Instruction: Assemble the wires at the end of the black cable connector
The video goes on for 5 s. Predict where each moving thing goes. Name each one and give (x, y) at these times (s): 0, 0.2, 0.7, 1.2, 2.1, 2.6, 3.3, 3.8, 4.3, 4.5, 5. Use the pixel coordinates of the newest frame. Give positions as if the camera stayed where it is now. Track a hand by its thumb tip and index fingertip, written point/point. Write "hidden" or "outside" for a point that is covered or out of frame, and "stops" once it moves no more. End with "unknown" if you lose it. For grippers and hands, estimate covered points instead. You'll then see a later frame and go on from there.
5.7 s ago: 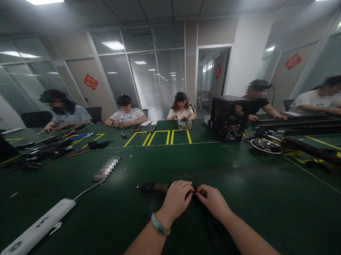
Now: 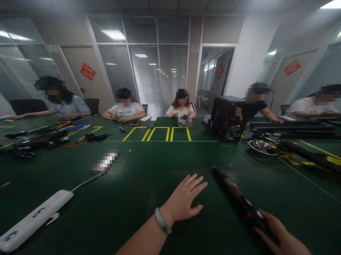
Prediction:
black welding torch with cable: (244, 203) (197, 203) (168, 189) (166, 187) (164, 190) (166, 183) (166, 185) stops
left hand: (203, 209)/(207, 183) (209, 211)/(212, 189) (189, 193)/(189, 178) (185, 186)/(188, 179) (187, 192)/(186, 185) (188, 188)/(188, 181) (188, 189)/(189, 186) stops
right hand: (254, 230)/(250, 213) (216, 224)/(210, 205) (193, 189)/(193, 175) (196, 202)/(199, 202) (196, 194)/(195, 194) (198, 184)/(197, 185) (196, 189)/(196, 190) (196, 192)/(197, 193) (193, 192)/(193, 193) stops

